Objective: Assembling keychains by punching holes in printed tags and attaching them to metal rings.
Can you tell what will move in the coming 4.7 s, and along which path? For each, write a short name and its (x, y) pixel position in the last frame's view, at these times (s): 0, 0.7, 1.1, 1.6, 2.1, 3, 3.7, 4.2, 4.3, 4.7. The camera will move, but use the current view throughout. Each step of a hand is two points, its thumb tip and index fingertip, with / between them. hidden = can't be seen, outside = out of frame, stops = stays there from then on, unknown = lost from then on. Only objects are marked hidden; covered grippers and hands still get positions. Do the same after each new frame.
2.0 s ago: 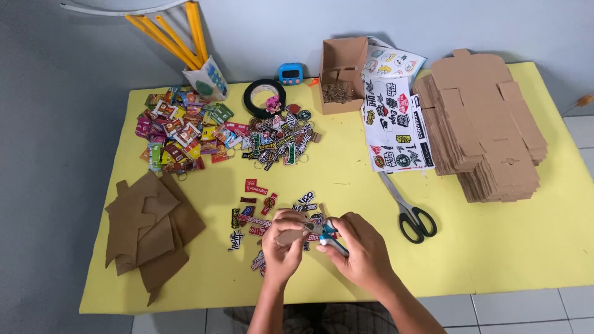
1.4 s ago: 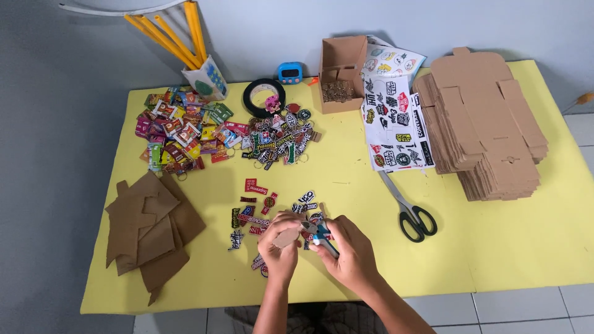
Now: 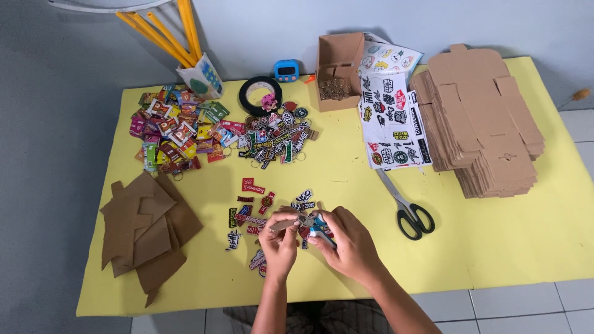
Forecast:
teal-handled pliers: (317, 227) (320, 225) (326, 225) (330, 226) (331, 225) (349, 205) (347, 196) (348, 185) stops
pink and white tag keychain: (284, 225) (288, 220) (291, 223) (294, 223) (294, 222) (299, 200) (315, 201) (297, 177) (291, 163) hidden
left hand: (296, 220)/(299, 218) (300, 216)/(302, 215) (305, 225)/(306, 223) (309, 228)/(309, 228) (307, 227)/(309, 226) (303, 205)/(306, 206) (316, 205)/(320, 214) (293, 184)/(291, 180) (290, 171)/(290, 168) (262, 145)/(255, 134)
right hand: (311, 238)/(315, 213) (315, 234)/(321, 213) (321, 238)/(317, 200) (327, 239)/(318, 204) (327, 237)/(317, 204) (330, 209)/(333, 203) (324, 207)/(330, 204) (339, 191)/(350, 177) (340, 191)/(352, 177) (339, 190)/(353, 173)

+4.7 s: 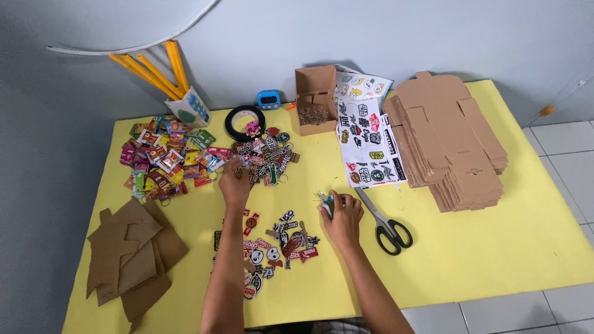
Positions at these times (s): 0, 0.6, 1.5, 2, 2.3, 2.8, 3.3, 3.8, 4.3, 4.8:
teal-handled pliers: (328, 203) (326, 204) (338, 200) stops
black and white lettered tag: (287, 216) (287, 216) (275, 227) (276, 230) (275, 229) (277, 224) (292, 225) (293, 228) stops
thin metal needle: (315, 200) (315, 200) (315, 200) (317, 199) (317, 199) (312, 200) (311, 213) (299, 223) stops
left hand: (245, 168)/(238, 159) (294, 226)/(290, 216) (287, 224)/(283, 222) (292, 228)/(285, 218) (286, 233)/(275, 221) (279, 226)/(278, 222) (295, 229)/(292, 218) (301, 234)/(294, 226) stops
right hand: (320, 209)/(333, 192) (321, 210)/(332, 190) (327, 206)/(326, 199) (331, 204)/(331, 202) (326, 203)/(324, 201) (324, 208)/(318, 199) (320, 213)/(314, 205) (304, 225)/(302, 221) (309, 221)/(309, 220) (309, 222)/(308, 220)

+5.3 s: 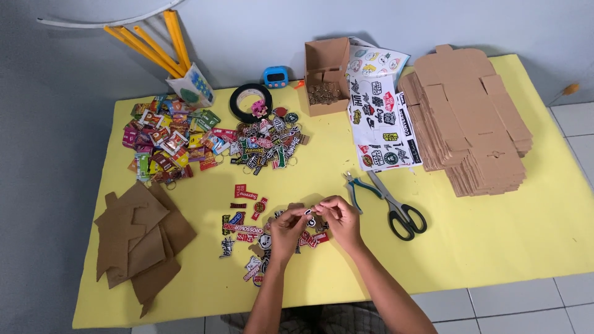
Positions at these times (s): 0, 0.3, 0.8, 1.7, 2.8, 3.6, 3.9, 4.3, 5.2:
thin metal needle: (314, 209) (314, 209) (313, 209) (311, 210) (308, 212) (306, 212) (307, 213) (304, 214) (302, 215)
left hand: (311, 218)/(309, 209) (311, 216)/(309, 210) (309, 217)/(307, 210) (308, 215)/(307, 209) (303, 214)/(304, 210) (300, 211)/(303, 207) stops
right hand: (320, 207)/(321, 207) (319, 208)/(322, 209) (319, 209)/(320, 210) (318, 209)/(318, 211) (310, 214)/(312, 217) (308, 213)/(311, 220) (306, 213)/(310, 219) (307, 218)/(303, 215) (306, 218)/(301, 217)

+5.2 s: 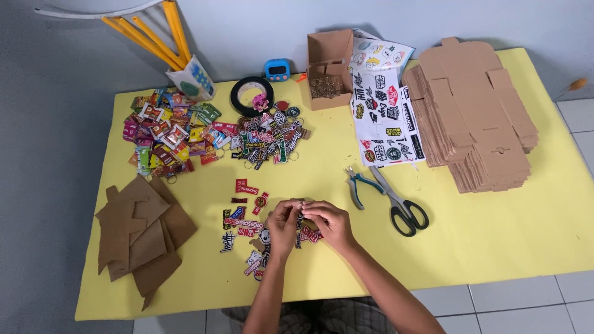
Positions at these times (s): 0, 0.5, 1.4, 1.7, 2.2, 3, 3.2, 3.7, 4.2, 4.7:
left hand: (297, 206)/(301, 202) (299, 206)/(304, 204) (299, 205)/(303, 202) (298, 206)/(301, 205) (297, 206)/(300, 203) (297, 206)/(299, 202) (305, 210)/(308, 207) (303, 215)/(305, 211) stops

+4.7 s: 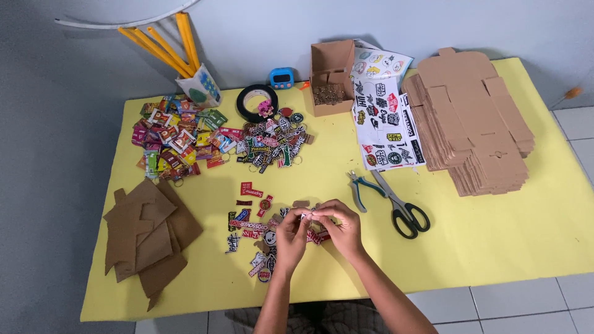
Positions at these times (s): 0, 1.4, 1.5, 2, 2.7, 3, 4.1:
left hand: (309, 216)/(312, 213) (298, 209)/(299, 205) (301, 207)/(302, 204) (301, 209)/(303, 207) (303, 216)/(307, 211) stops

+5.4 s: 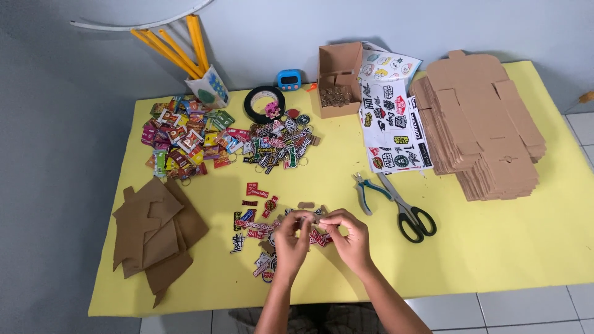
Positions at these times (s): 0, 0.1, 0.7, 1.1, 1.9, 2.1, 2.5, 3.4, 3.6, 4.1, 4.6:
left hand: (311, 218)/(314, 216) (306, 215)/(307, 212) (311, 217)/(312, 212) (308, 217)/(308, 212) (312, 221)/(313, 217) (316, 223)/(317, 218) (318, 226)/(320, 222) (318, 225)/(319, 221) (311, 222)/(314, 218) (313, 223)/(314, 220) (300, 216)/(302, 212)

